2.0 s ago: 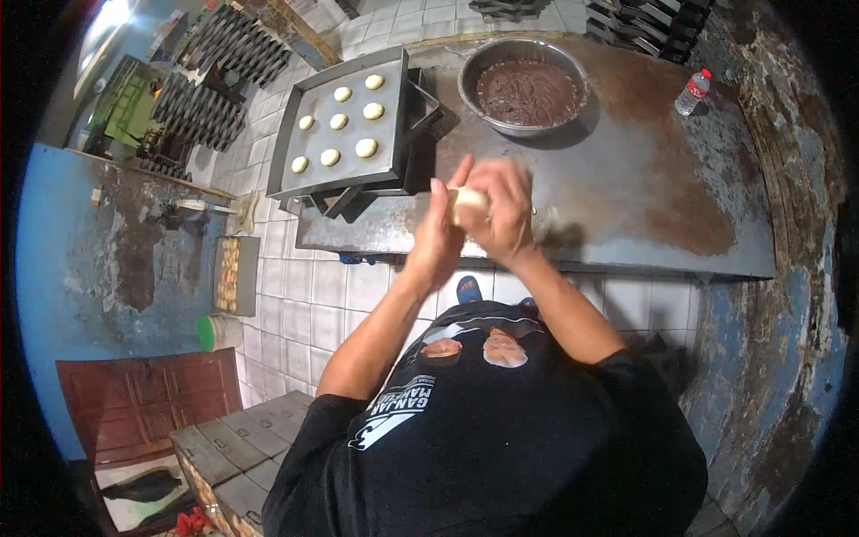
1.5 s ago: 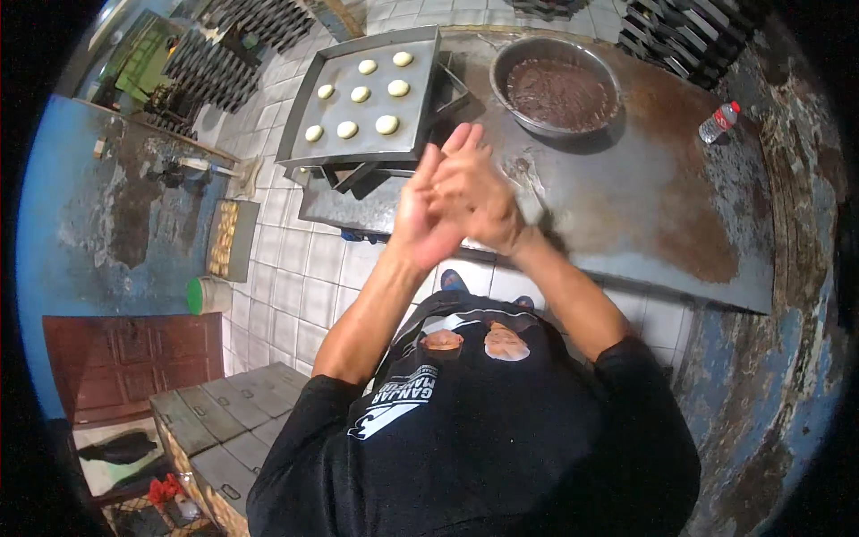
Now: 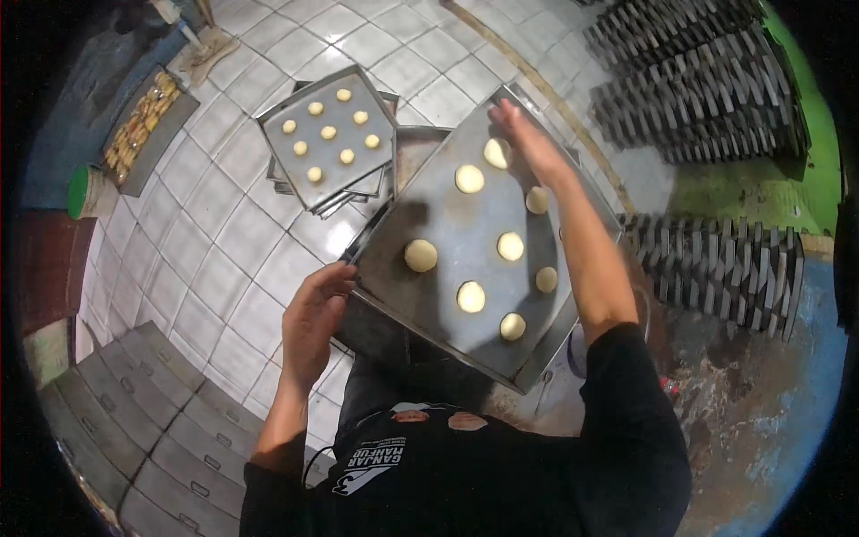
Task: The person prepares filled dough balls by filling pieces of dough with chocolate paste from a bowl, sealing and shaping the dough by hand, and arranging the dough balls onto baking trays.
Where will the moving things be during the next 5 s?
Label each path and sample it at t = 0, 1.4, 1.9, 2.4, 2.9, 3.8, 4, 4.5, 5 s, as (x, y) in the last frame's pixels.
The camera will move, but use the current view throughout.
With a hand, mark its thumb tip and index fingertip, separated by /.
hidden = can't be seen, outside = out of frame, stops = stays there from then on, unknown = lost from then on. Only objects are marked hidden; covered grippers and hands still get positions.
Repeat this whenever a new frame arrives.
square metal baking tray: (476, 242) (505, 256) (307, 262) (240, 146) (329, 128) (318, 158) stops
pale dough ball: (498, 152) (305, 91) (305, 91) (305, 91) (305, 91) (305, 91) (305, 91) (305, 91) hidden
pale dough ball: hidden hidden (498, 287) (498, 287) (498, 287) (491, 286) (461, 372) (523, 439) (544, 405)
left hand: (340, 298)/(342, 266) (371, 248)/(358, 248) (225, 345)/(230, 341) (182, 228)/(184, 235) (264, 156)/(253, 156) (404, 278)/(410, 264) (466, 362)/(469, 357) (535, 426)/(528, 417) (541, 421)/(556, 402)
right hand: (506, 118)/(497, 114) (546, 355)/(567, 340) (446, 352)/(450, 321) (332, 302)/(335, 275) (339, 327)/(346, 305) (492, 290)/(492, 297) (464, 380)/(474, 372) (536, 456)/(541, 445) (540, 394)/(542, 393)

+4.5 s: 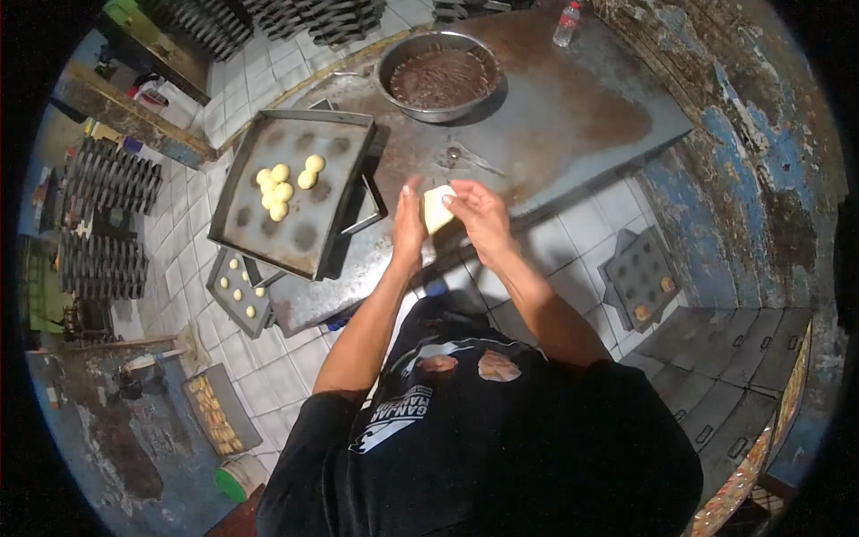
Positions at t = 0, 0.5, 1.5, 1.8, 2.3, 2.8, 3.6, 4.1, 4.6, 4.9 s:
metal spoon: (470, 160) (469, 167) (428, 124) (439, 156) (453, 165) stops
pale dough ball: (438, 208) (432, 171) (403, 132) (419, 151) (470, 166) (511, 185) (514, 196) (424, 197) (300, 234) (299, 233)
left hand: (412, 192)/(425, 195) (452, 179)/(441, 157) (416, 131)/(397, 125) (420, 151)/(409, 148) (493, 162)/(476, 158) (527, 181)/(511, 167) (508, 179)/(469, 174) (394, 192)/(409, 177) (297, 281)/(289, 288) (292, 302)/(278, 305)
right hand: (449, 198)/(446, 188) (482, 170)/(483, 166) (443, 123)/(444, 129) (469, 166)/(460, 154) (501, 152)/(482, 141) (518, 182)/(508, 180) (519, 168)/(506, 157) (423, 200)/(412, 176) (305, 237)/(292, 229) (311, 244)/(291, 242)

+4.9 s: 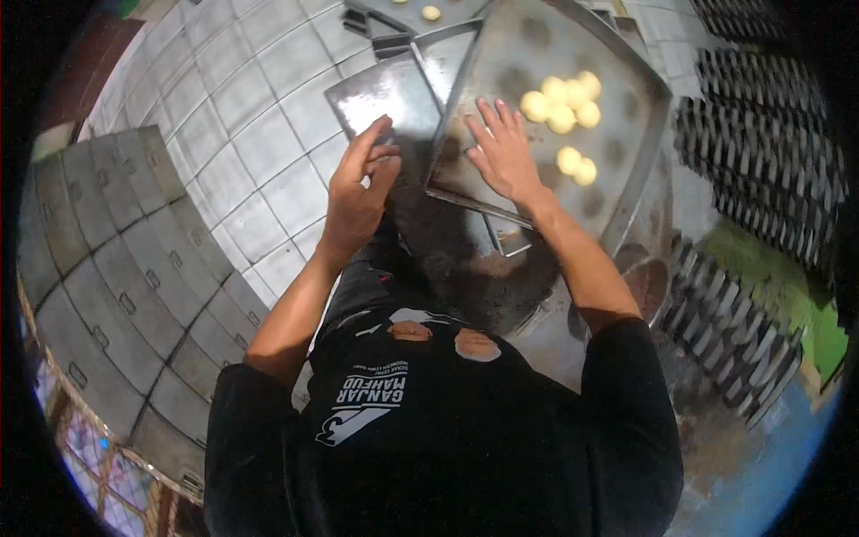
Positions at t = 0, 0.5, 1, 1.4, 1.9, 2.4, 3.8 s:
metal spoon: (537, 319) (537, 319) (537, 319) (537, 319) (583, 310) (592, 300) (546, 316)
pale dough ball: (584, 170) (579, 217) (518, 383) (470, 355) (567, 309) (590, 285) (528, 417)
left hand: (395, 162)/(389, 124) (538, 239)/(543, 220) (530, 359)/(517, 364) (478, 347)/(484, 335) (554, 320)/(572, 298) (581, 296)/(593, 274) (530, 417)/(541, 398)
right hand: (480, 148)/(487, 115) (580, 218)/(582, 211) (511, 377)/(514, 365) (487, 356)/(495, 345) (578, 329)/(575, 323) (592, 320)/(584, 317) (533, 411)/(541, 400)

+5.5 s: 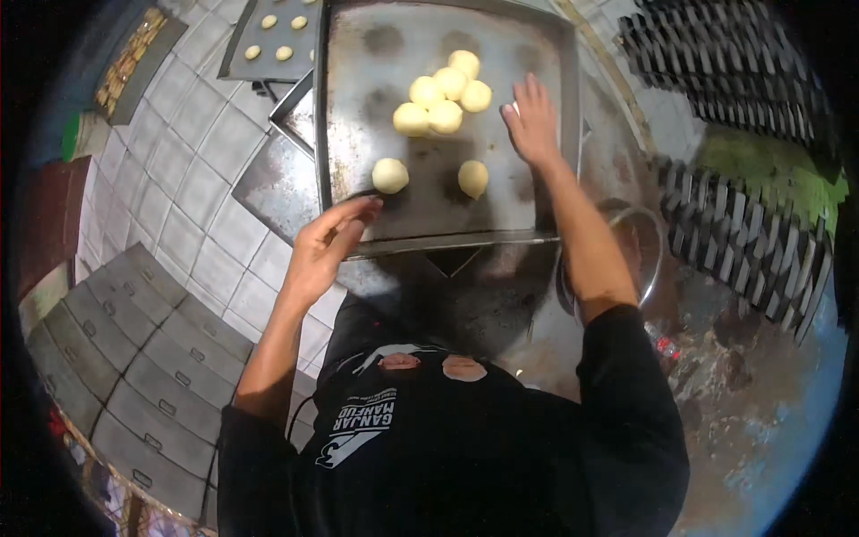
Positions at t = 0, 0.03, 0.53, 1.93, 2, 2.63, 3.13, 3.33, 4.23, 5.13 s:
metal spoon: (531, 313) (531, 313) (531, 313) (574, 292) (579, 285) (554, 294) (523, 328) stops
pale dough ball: (515, 107) (516, 108) (533, 123) stops
pale dough ball: (472, 177) (472, 177) (474, 265) (529, 297) (538, 288) (555, 275) (519, 347) (537, 389) (448, 452) (430, 446)
left hand: (360, 233)/(371, 210) (367, 230)/(378, 207) (464, 266)/(465, 251) (536, 317)/(549, 286) (544, 308)/(556, 276) (556, 283)/(558, 268) (525, 365)/(534, 343) (544, 405)/(542, 389) (466, 456)/(468, 437) (452, 442)/(460, 419)
right hand: (509, 107)/(526, 84) (510, 106)/(526, 82) (478, 277)/(484, 253) (572, 320)/(569, 313) (582, 307)/(579, 303) (550, 330)/(557, 318) (540, 369)/(556, 352) (545, 411)/(558, 402) (466, 458)/(479, 457) (446, 455)/(447, 451)

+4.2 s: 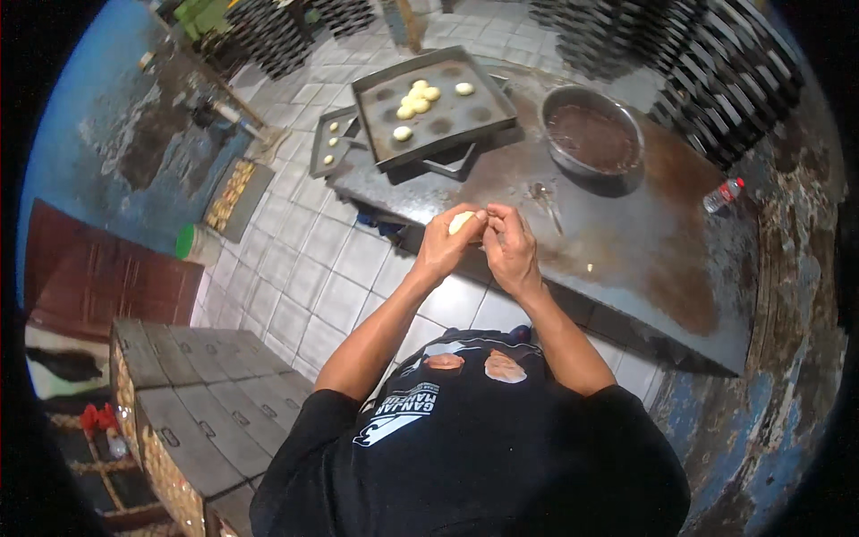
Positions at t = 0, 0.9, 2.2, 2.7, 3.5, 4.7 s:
metal spoon: (545, 204) (545, 204) (545, 204) (545, 204) (545, 204) (562, 149)
pale dough ball: (463, 223) (444, 224) (473, 111) stops
pale dough ball: (431, 94) (431, 94) (431, 94) (431, 94) (511, 196) (512, 152)
left hand: (479, 216)/(484, 215) (467, 219)/(468, 201) (411, 139)/(412, 134) (398, 135)/(400, 127) (501, 164)/(510, 183) (527, 150)/(523, 138)
right hand: (487, 228)/(492, 211) (456, 216)/(442, 187) (471, 114)/(475, 104) (456, 106)/(457, 106) (509, 189)/(510, 186) (564, 156)/(564, 164)

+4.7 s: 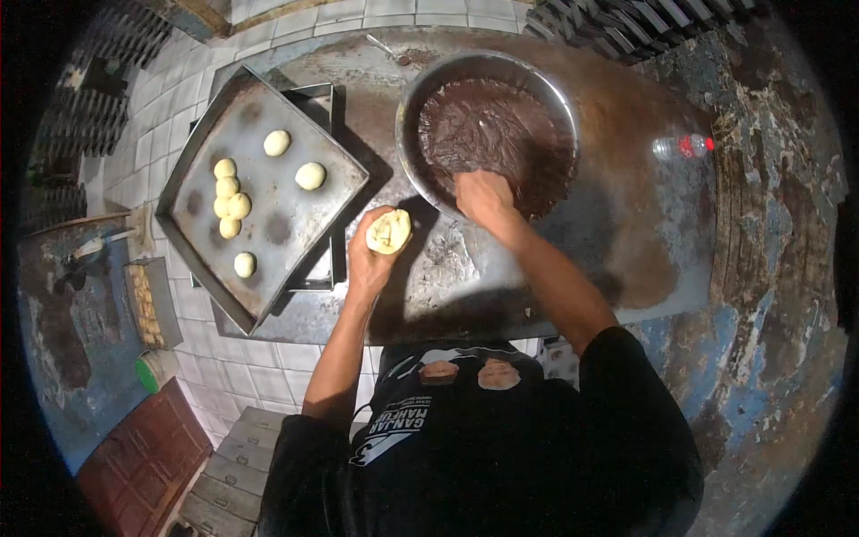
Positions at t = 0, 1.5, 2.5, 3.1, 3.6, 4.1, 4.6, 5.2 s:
metal spoon: (455, 175) (461, 255) stops
pale dough ball: (388, 232) (480, 345) (477, 364) (354, 334) (307, 275) (274, 226) stops
pale dough ball: (238, 205) (238, 205) (238, 205) (238, 205) (238, 205) (244, 199) (370, 334) (434, 348)
left hand: (409, 237)/(395, 215) (514, 364)/(509, 340) (484, 379)/(450, 331) (322, 351)/(329, 302) (259, 341)/(244, 325) (253, 313)/(250, 299) (348, 314)/(370, 317) (439, 341)/(443, 332)
right hand: (460, 186)/(464, 192) (512, 354)/(513, 336) (502, 348)/(496, 323) (344, 336)/(336, 326) (285, 234)/(267, 217) (246, 195)/(252, 176) (374, 336)/(375, 315) (434, 340)/(435, 332)

